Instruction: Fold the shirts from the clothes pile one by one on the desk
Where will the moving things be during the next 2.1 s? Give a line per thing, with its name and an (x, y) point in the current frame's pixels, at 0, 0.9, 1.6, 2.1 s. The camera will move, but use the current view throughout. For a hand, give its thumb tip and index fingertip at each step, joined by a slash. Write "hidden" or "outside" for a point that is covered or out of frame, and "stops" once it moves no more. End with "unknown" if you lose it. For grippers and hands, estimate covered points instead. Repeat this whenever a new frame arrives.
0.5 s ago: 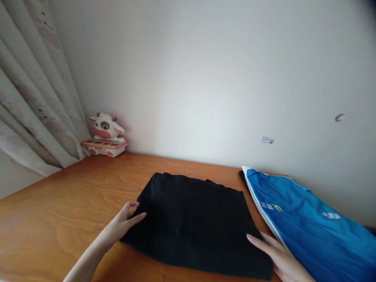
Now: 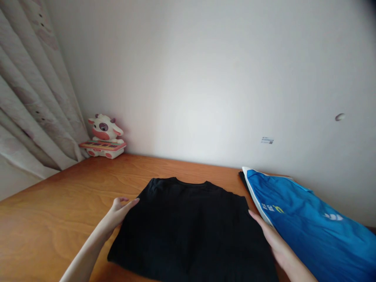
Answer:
left hand: (140, 198)/(131, 200) (159, 185)/(162, 179) (164, 185)/(158, 177) (161, 185)/(160, 178)
right hand: (250, 211)/(246, 213) (220, 183)/(224, 176) (210, 190)/(216, 184) (213, 191)/(215, 186)

